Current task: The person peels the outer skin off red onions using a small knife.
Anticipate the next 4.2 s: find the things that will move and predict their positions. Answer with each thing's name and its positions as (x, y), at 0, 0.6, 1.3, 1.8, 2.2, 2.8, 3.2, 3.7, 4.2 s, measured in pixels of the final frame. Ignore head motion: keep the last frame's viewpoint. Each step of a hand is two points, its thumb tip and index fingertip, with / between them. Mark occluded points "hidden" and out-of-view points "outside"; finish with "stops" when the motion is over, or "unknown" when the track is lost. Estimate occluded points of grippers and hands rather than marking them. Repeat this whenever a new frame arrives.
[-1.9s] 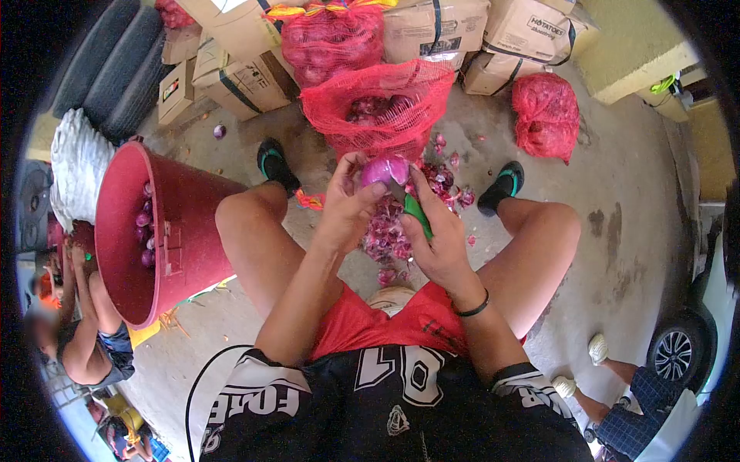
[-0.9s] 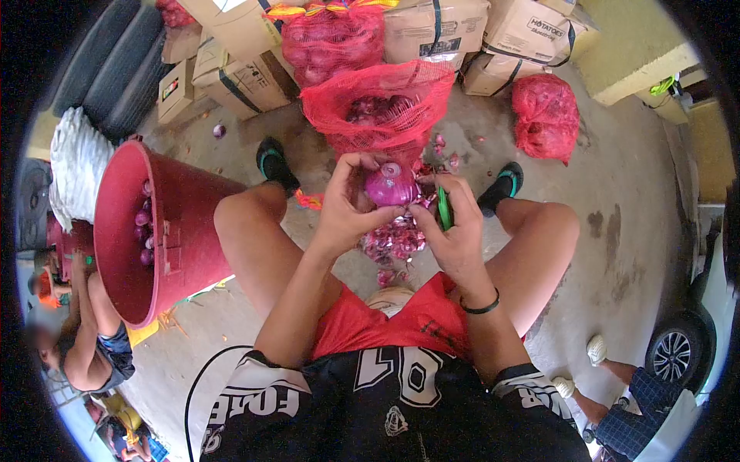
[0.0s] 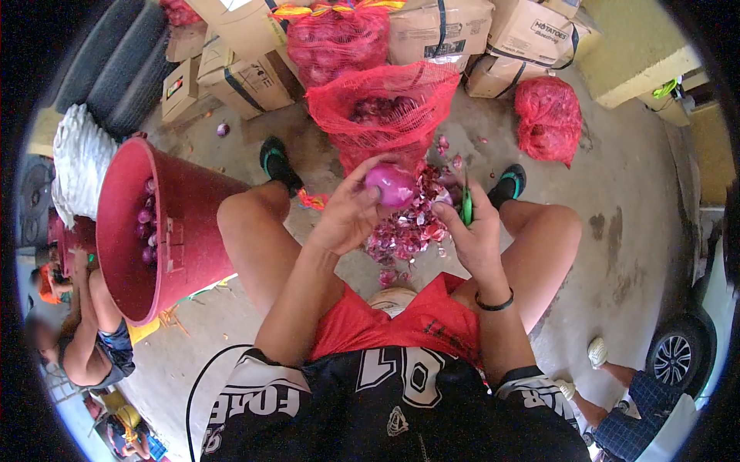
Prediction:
small green-handled knife: (466, 201) (422, 207) (423, 220) (410, 228) (420, 249) (460, 189) (418, 224) (427, 210) (463, 218)
red onion: (390, 187) (395, 179) (386, 180) (376, 195) (377, 228) (385, 211) (384, 186) (382, 194) (382, 192)
left hand: (379, 191)/(392, 158) (402, 209)/(383, 160) (364, 184)/(374, 156) (350, 169)/(385, 168) (369, 186)/(401, 211) (358, 183)/(399, 183) (364, 183)/(379, 158) (375, 197)/(370, 161) (364, 207)/(366, 159)
right hand: (433, 211)/(446, 186) (421, 217)/(424, 184) (413, 231)/(424, 176) (408, 245)/(410, 189) (431, 263)/(411, 221) (459, 208)/(455, 156) (413, 238)/(420, 190) (427, 224)/(426, 185) (473, 205)/(462, 172)

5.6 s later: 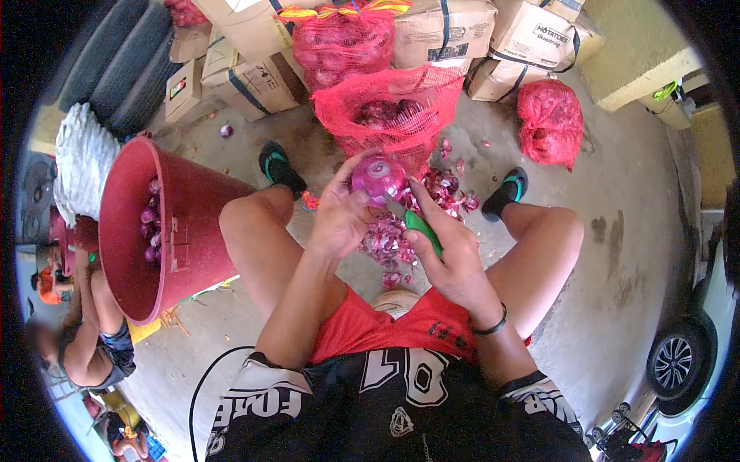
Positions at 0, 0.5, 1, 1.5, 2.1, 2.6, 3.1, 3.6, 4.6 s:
small green-handled knife: (416, 224) (414, 221) (461, 216) (443, 202) (437, 214) (438, 206) (451, 190) (429, 203) (435, 208)
red onion: (378, 180) (382, 192) (384, 211) (127, 196) hidden hidden hidden hidden hidden
red onion: hidden hidden hidden hidden hidden hidden (369, 139) (392, 175) (400, 197)
left hand: (363, 188)/(372, 150) (350, 179)/(379, 161) (349, 197)/(398, 171) (134, 211)/(143, 180) (367, 131)/(358, 126) (390, 117)/(392, 101) (368, 152)/(358, 111) (394, 199)/(385, 151) (377, 190)/(399, 173)
right hand: (410, 236)/(419, 186) (421, 237)/(411, 193) (466, 204)/(455, 174) (436, 212)/(433, 188) (431, 225)/(439, 217) (430, 215)/(438, 205) (451, 201)/(452, 170) (424, 214)/(433, 170) (429, 217)/(426, 184)

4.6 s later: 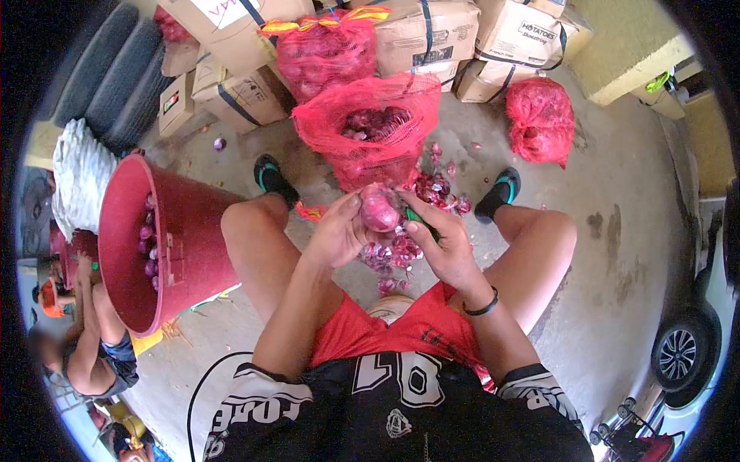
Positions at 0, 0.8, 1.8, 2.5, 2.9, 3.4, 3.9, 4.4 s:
small green-handled knife: (414, 217) (423, 234) (405, 209) (406, 206) (434, 217) (438, 207) (459, 191) (466, 193)
red onion: (379, 208) (380, 200) (374, 187) (376, 186) (380, 193) (386, 197) (390, 207) (393, 217)
left hand: (356, 202)/(379, 183) (377, 211)/(376, 175) (386, 202)/(361, 173) (384, 201)/(363, 169) (378, 212)/(367, 166) (400, 218)/(385, 173) (383, 211)/(386, 178) (373, 205)/(391, 186)
right hand: (408, 227)/(405, 194) (422, 214)/(404, 194) (401, 221)/(406, 181) (405, 215)/(405, 181) (435, 196)/(424, 172) (412, 205)/(421, 199) (433, 189)/(442, 187) (447, 186)/(458, 182)

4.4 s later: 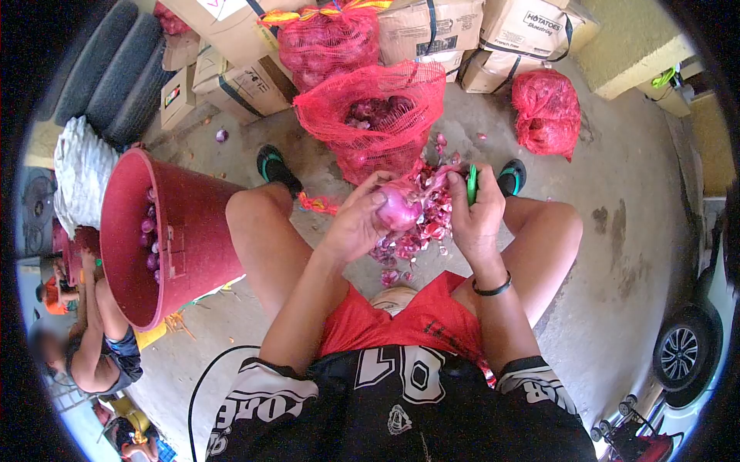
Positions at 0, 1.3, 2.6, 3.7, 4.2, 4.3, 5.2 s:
small green-handled knife: (472, 182) (415, 208) (424, 202) (442, 169) (432, 181) (430, 183) (463, 169)
red onion: (397, 207) (379, 182) (380, 186) (382, 176) (383, 159) (389, 163) (394, 156)
left hand: (376, 194)/(395, 175) (361, 173)/(373, 160) (370, 179)/(376, 167) (390, 191)/(390, 160) (385, 164)/(381, 139) (390, 168)/(388, 143) (376, 154)/(390, 135)
right hand: (452, 175)/(464, 171) (412, 219)/(415, 178) (421, 215)/(423, 189) (438, 175)/(439, 159) (426, 187)/(425, 149) (421, 187)/(419, 149) (460, 160)/(452, 137)

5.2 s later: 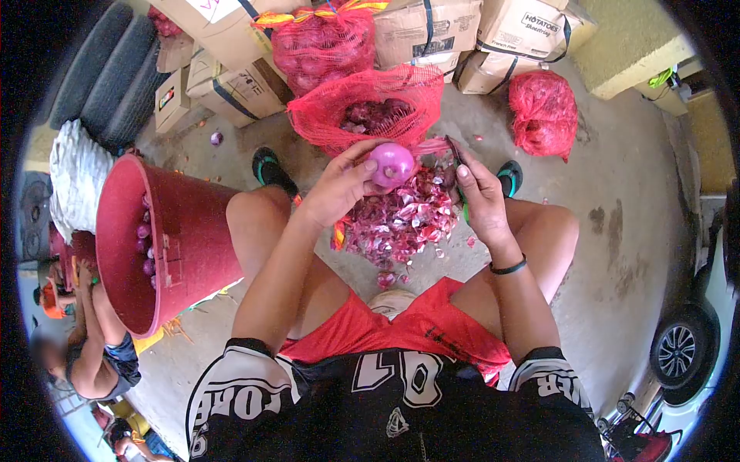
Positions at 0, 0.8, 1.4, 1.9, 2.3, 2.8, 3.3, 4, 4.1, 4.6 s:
small green-handled knife: (460, 177) (468, 185) (475, 185) (476, 183) (478, 183) (479, 182) (480, 182) (483, 180) stops
red onion: (391, 164) (383, 156) stops
left hand: (373, 162)/(386, 142) (357, 151)/(375, 130) (358, 147)/(371, 128) (355, 149)/(366, 132) (354, 146)/(366, 132) (356, 147)/(364, 133) (358, 148)/(368, 130) (359, 150)/(363, 132) stops
right hand: (458, 168)/(450, 144) (468, 167)/(457, 147) (482, 164)/(465, 144) (485, 164)/(469, 143) (487, 163)/(471, 143) (487, 162)/(474, 141) (490, 161)/(473, 145) (494, 160)/(476, 143) stops

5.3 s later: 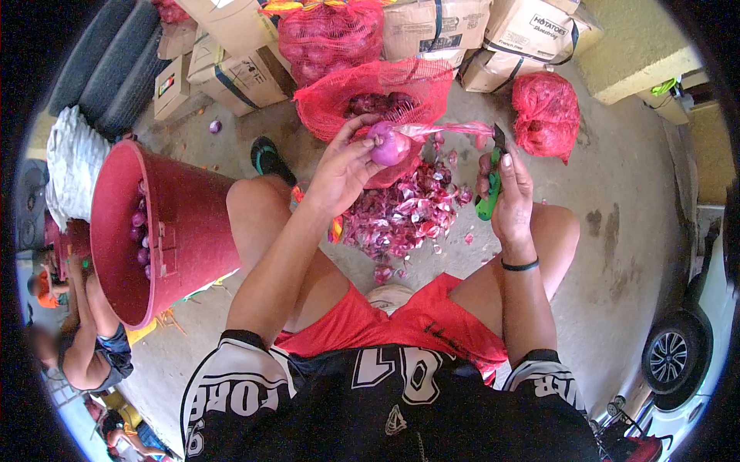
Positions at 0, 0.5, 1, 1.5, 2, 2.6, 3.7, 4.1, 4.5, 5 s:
small green-handled knife: (495, 176) (497, 175) (504, 175) (447, 179) (454, 171) (461, 172) stops
red onion: (388, 143) (387, 144) (381, 141) (393, 152) (396, 158) (393, 155) (390, 150) stops
left hand: (371, 143)/(375, 118) (370, 144)/(376, 119) (363, 139)/(367, 117) (371, 142)/(384, 125) (378, 148)/(390, 129) (375, 147)/(386, 125) (373, 144)/(382, 124) stops
right hand: (507, 157)/(490, 150) (509, 157)/(490, 149) (514, 156)/(498, 139) (439, 187)/(447, 139) (448, 175)/(438, 148) (454, 172)/(446, 144) (458, 172)/(450, 147) stops

